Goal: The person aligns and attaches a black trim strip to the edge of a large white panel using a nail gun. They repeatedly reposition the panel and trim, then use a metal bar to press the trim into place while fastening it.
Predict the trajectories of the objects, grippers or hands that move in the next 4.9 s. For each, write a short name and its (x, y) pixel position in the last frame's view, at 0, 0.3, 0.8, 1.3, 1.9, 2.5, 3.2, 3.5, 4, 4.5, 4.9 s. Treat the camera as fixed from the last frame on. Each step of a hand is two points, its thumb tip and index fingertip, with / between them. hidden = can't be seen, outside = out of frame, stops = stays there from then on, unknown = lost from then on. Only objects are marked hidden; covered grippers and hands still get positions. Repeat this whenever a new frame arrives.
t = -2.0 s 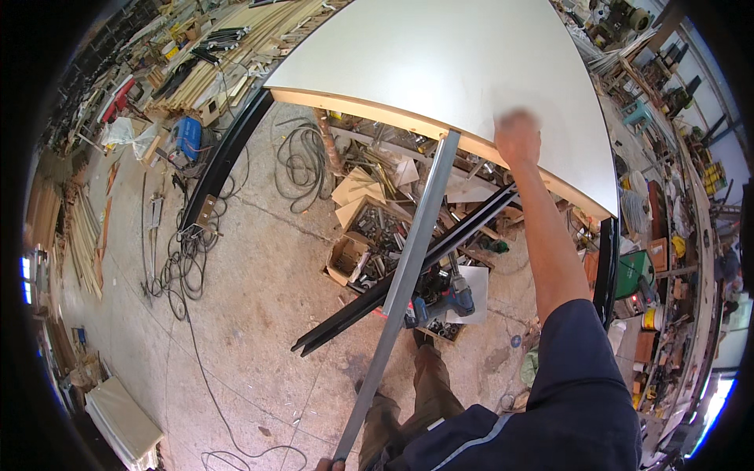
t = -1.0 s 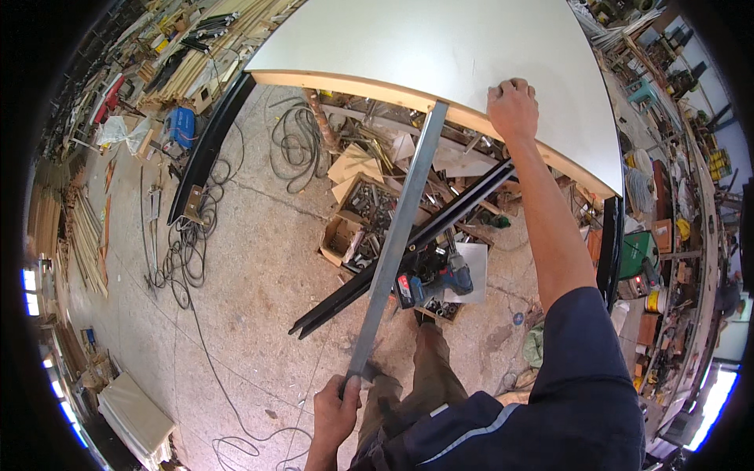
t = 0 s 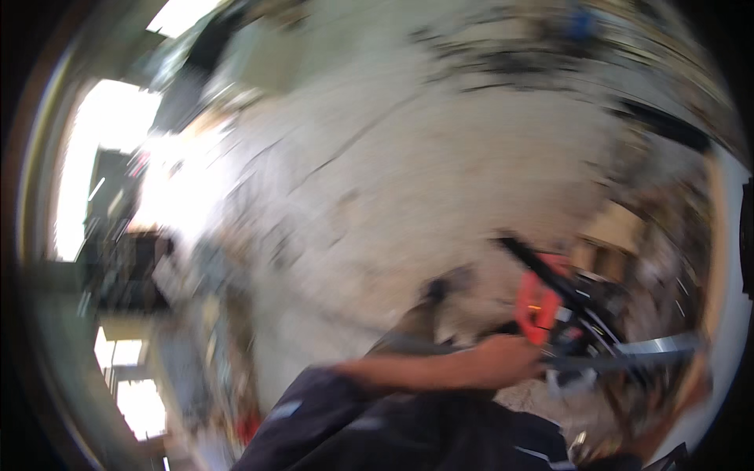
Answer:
long flat gray metal bar: (471, 351) (549, 352) (569, 350) (561, 345) (560, 346) (546, 327) (458, 352) (386, 362) (451, 346) (476, 320) (567, 336)
left hand: (539, 375)/(536, 360) (518, 357)/(505, 355) (519, 364)/(501, 364) (515, 356)/(496, 356) (511, 357)/(492, 359) (494, 341)/(481, 330) (449, 362)/(435, 350) (373, 370)/(357, 360) (300, 319)/(300, 316) (309, 311)/(308, 300) (521, 343)/(499, 342)

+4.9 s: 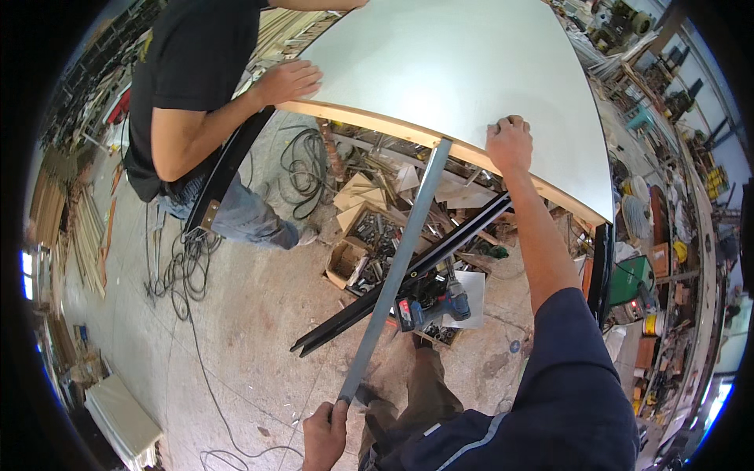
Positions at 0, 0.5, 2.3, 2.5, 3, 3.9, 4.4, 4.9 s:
long flat gray metal bar: (365, 351) (369, 361) (352, 361) (341, 353) (368, 336) (317, 449) (300, 415) (329, 411)
left hand: (340, 405)/(339, 417) (329, 448)/(330, 454) (323, 447)/(315, 443) (343, 404)/(331, 404) (335, 413)/(330, 418) (329, 455)/(321, 451) (302, 464)/(297, 462) (384, 427)/(380, 427)

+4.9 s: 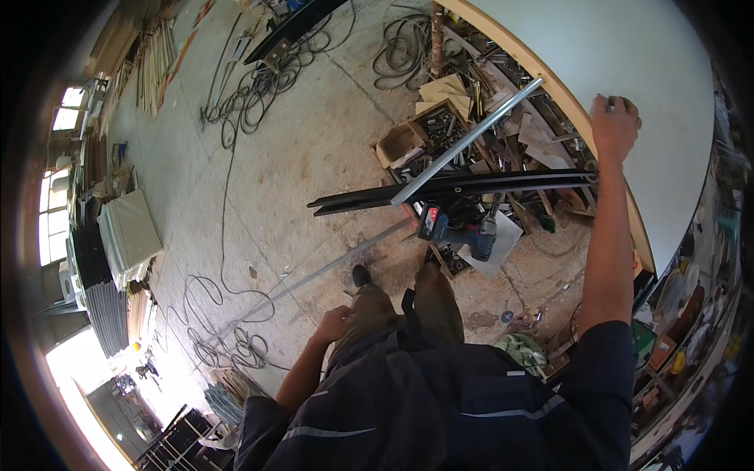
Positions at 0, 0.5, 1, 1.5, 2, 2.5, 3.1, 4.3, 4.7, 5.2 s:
left hand: (353, 317)/(350, 315) (369, 274)/(366, 273) (330, 177)/(336, 185) (372, 260)/(375, 258) (514, 324)/(511, 318) (616, 370)/(620, 342) (668, 296)/(664, 284) unknown
right hand: (601, 98)/(610, 100) (600, 101)/(609, 105) (595, 104)/(603, 108) (618, 143)/(619, 141) (477, 420)/(475, 418) (440, 415)/(438, 411) (525, 405)/(525, 400) (681, 293)/(678, 291) (678, 267)/(677, 267) (708, 205)/(707, 205)

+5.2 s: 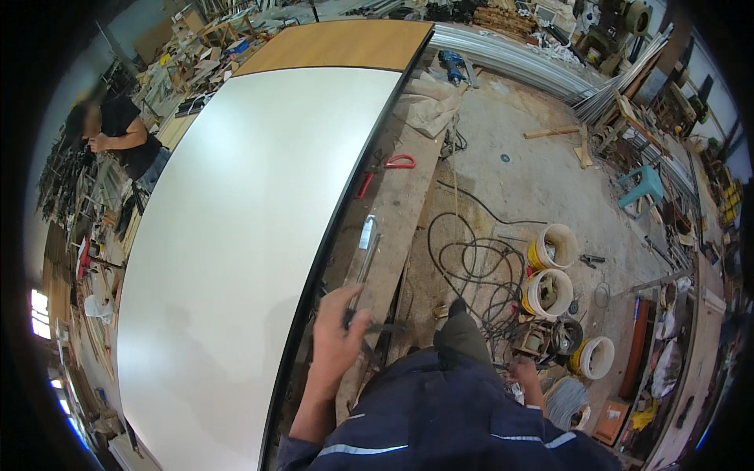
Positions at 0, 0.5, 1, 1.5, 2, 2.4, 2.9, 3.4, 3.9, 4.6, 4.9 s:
black caulking gun: (351, 320) (351, 320) (351, 320) (351, 320) (351, 320) (351, 320) (351, 320) (342, 374) (321, 379) (308, 372) (308, 372)
left hand: (366, 314)/(359, 288) (324, 205)/(306, 192) (312, 214)/(292, 208) (304, 211)/(285, 206) (308, 217)/(288, 211) (327, 209)/(308, 203) (401, 317)/(396, 316) (367, 370)/(340, 377) (329, 380)/(312, 374) (370, 318)/(361, 315) (373, 250)/(365, 247)
right hand: (511, 364)/(510, 364) (456, 158)/(456, 161) (413, 86)/(411, 90) (409, 86)/(404, 90) (398, 104)/(395, 109) (390, 135)/(388, 137) (406, 197)/(403, 198) (369, 293)/(360, 294) (382, 274)/(379, 272) (504, 241)/(503, 241) (500, 206)/(497, 207)

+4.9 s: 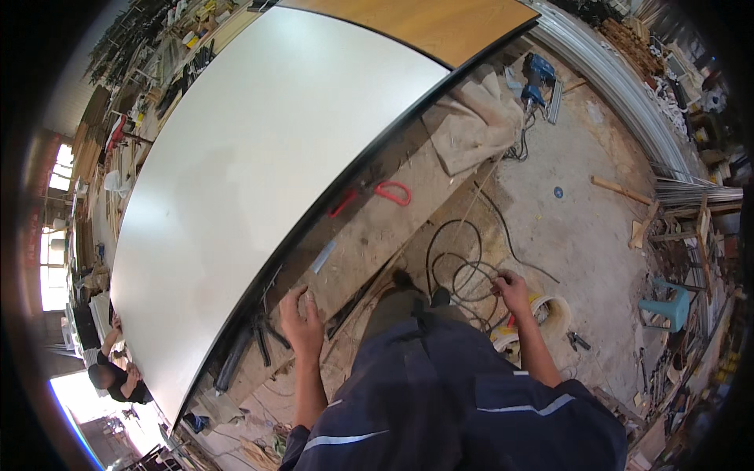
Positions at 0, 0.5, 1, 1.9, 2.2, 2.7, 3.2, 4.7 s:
left hand: (307, 298)/(302, 291) (370, 193)/(368, 189) (387, 204)/(374, 215) (394, 162)/(392, 156) (406, 155)/(396, 153) (417, 147)/(409, 147) (423, 137)/(415, 137) (419, 140)/(428, 139)
right hand: (495, 280)/(493, 275) (449, 227)/(449, 221) (453, 157)/(449, 158) (461, 45)/(456, 47) (461, 44)/(456, 47) (461, 43)/(457, 44) (463, 42)/(460, 42) (457, 50)/(455, 52)

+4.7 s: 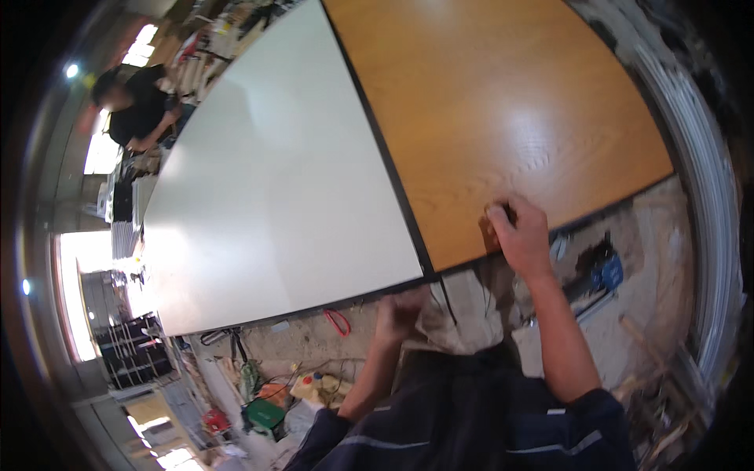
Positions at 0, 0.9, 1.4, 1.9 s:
left hand: (393, 284)/(411, 280) (386, 388)/(392, 390) (382, 401)/(390, 399) (391, 391)/(399, 391)
right hand: (494, 209)/(494, 205) (502, 233)/(502, 223) (390, 265)/(389, 252) (411, 268)/(414, 251)

